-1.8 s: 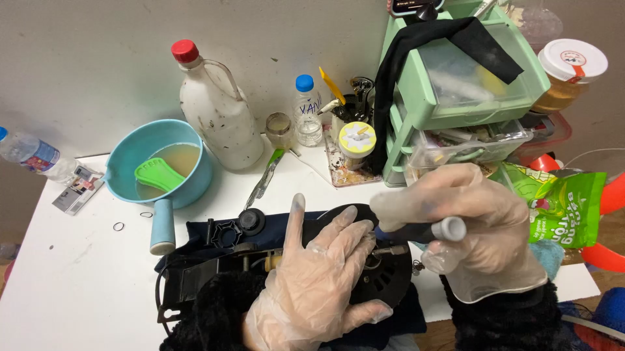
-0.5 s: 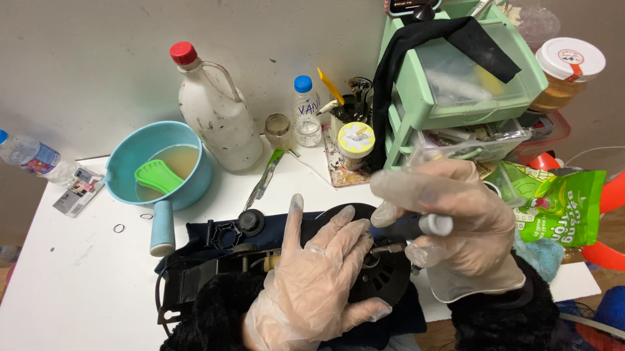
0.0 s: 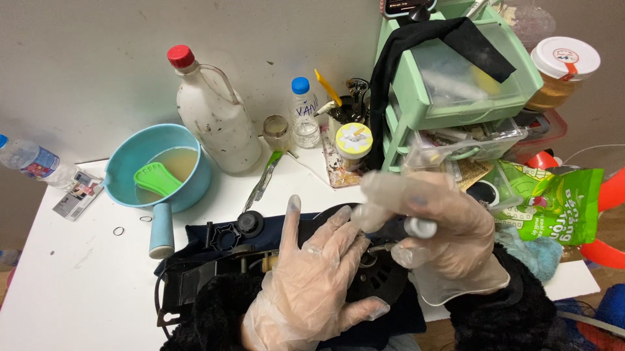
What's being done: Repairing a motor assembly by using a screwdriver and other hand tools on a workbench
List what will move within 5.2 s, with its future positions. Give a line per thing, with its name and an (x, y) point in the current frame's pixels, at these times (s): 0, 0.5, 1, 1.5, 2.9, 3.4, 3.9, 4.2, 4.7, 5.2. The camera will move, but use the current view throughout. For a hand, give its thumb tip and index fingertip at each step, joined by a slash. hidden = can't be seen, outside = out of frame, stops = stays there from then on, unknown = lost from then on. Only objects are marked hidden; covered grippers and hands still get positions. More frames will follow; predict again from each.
screwdriver with blue and grey handle: (393, 229) (388, 235) (390, 230) (385, 233) (382, 237) (385, 241) (384, 235) (399, 254) (405, 259) (404, 258)
left hand: (384, 307)/(364, 235) (385, 310)/(368, 234) (386, 308)/(365, 236) (386, 308)/(364, 237) (386, 306)/(366, 238) (386, 307)/(363, 238) (387, 307)/(366, 239) (387, 310)/(391, 245) (387, 309)/(382, 237) (387, 309)/(390, 240)
right hand: (402, 253)/(403, 199) (384, 256)/(374, 221) (393, 247)/(394, 210) (428, 253)/(379, 202) (383, 247)/(426, 204) (390, 245)/(402, 220) (380, 249)/(399, 212) (430, 267)/(400, 245) (433, 273)/(378, 261) (430, 270)/(376, 253)

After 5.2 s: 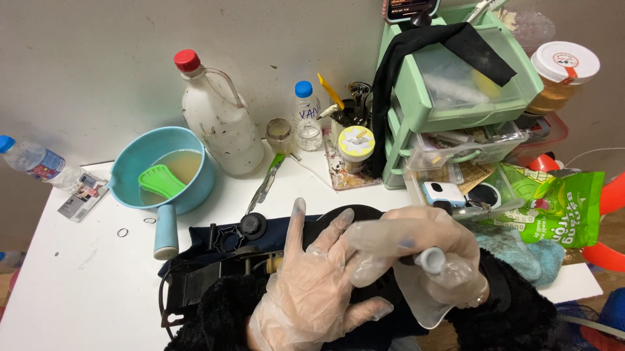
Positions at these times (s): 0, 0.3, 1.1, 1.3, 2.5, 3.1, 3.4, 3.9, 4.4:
screwdriver with blue and grey handle: (404, 255) (407, 254) (403, 257) (405, 255) (404, 258) (407, 258) (407, 254) (407, 247) (404, 214)
left hand: (388, 309)/(391, 241) (389, 309)/(381, 234) (389, 309)/(388, 240) (390, 309)/(382, 232) (388, 308)/(386, 235) (390, 309)/(378, 237) (390, 309)/(381, 234) (389, 308)/(388, 232) (389, 308)/(369, 234)
right hand: (430, 268)/(378, 251) (420, 279)/(385, 249) (428, 263)/(398, 254) (418, 278)/(371, 259) (436, 263)/(388, 257) (424, 278)/(385, 265) (432, 272)/(366, 237) (432, 262)/(380, 229) (422, 221)/(409, 207)

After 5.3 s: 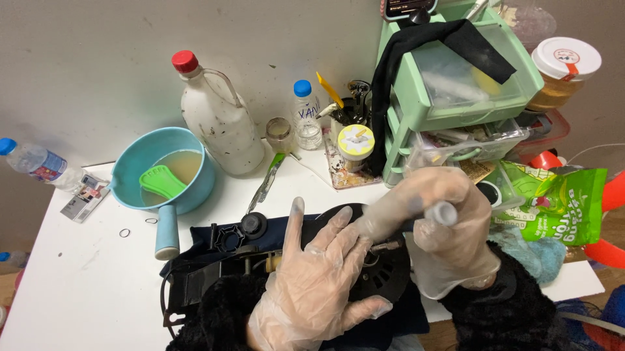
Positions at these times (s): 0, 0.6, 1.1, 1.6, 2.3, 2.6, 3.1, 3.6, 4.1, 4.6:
screwdriver with blue and grey handle: (412, 218) (389, 193) (387, 213) (395, 189) (400, 189) (400, 193) (397, 179) (399, 205) (404, 193) (408, 191)
left hand: (389, 307)/(369, 236) (388, 308)/(368, 229) (388, 308)/(379, 225) (389, 305)/(366, 233) (392, 307)/(373, 228) (391, 306)/(365, 233) stops
right hand: (423, 226)/(406, 211) (389, 184)/(398, 225) (381, 208)/(380, 244) (388, 176)/(380, 177) (420, 196)/(399, 220) (392, 184)/(408, 195) (400, 168)/(407, 192) (420, 200)/(403, 249) (390, 184)/(397, 175) (380, 186)/(397, 186)

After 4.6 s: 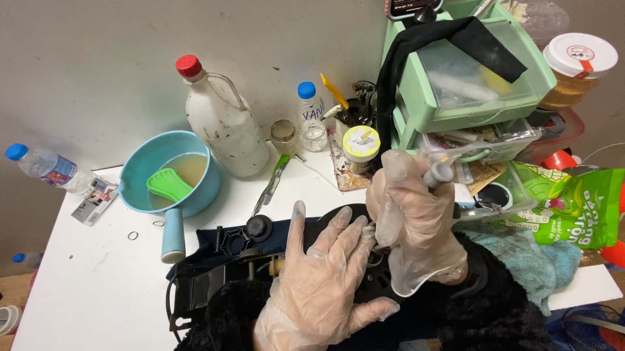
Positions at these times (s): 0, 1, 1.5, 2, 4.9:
screwdriver with blue and grey handle: (412, 193) (413, 196) (414, 194) (407, 198) (395, 191)
right hand: (384, 189)/(401, 188) (393, 174)/(393, 198) (389, 193)/(397, 197) (438, 158)/(422, 187) (383, 207)/(395, 203)

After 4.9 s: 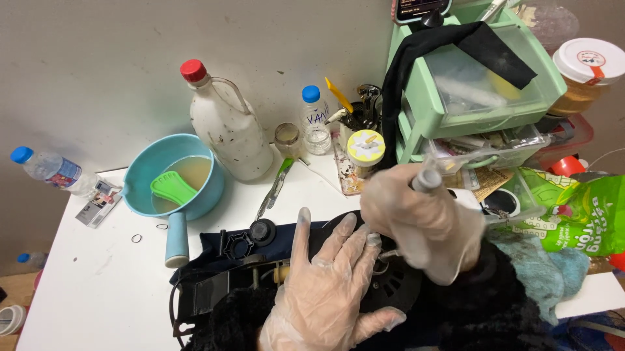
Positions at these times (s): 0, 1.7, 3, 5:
screwdriver with blue and grey handle: (405, 199) (404, 185) (416, 208) (414, 220)
right hand: (393, 215)/(405, 212) (382, 178)/(412, 203) (396, 192)/(405, 181) (417, 257)/(406, 243)

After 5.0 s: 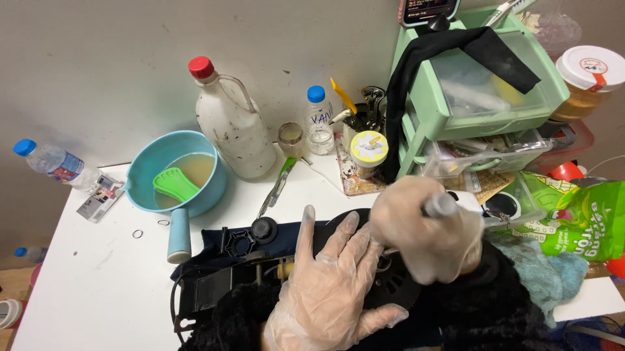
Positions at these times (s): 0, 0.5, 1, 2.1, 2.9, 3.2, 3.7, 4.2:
screwdriver with blue and grey handle: (417, 215) (407, 216) (386, 230) (396, 244) stops
left hand: (404, 315)/(381, 236) (405, 318)/(384, 233) (401, 325)/(379, 237) (397, 328)/(374, 248) stops
right hand: (419, 253)/(410, 237) (421, 220)/(409, 248) (396, 157)/(323, 164) (452, 13)/outside (448, 13)/outside unknown

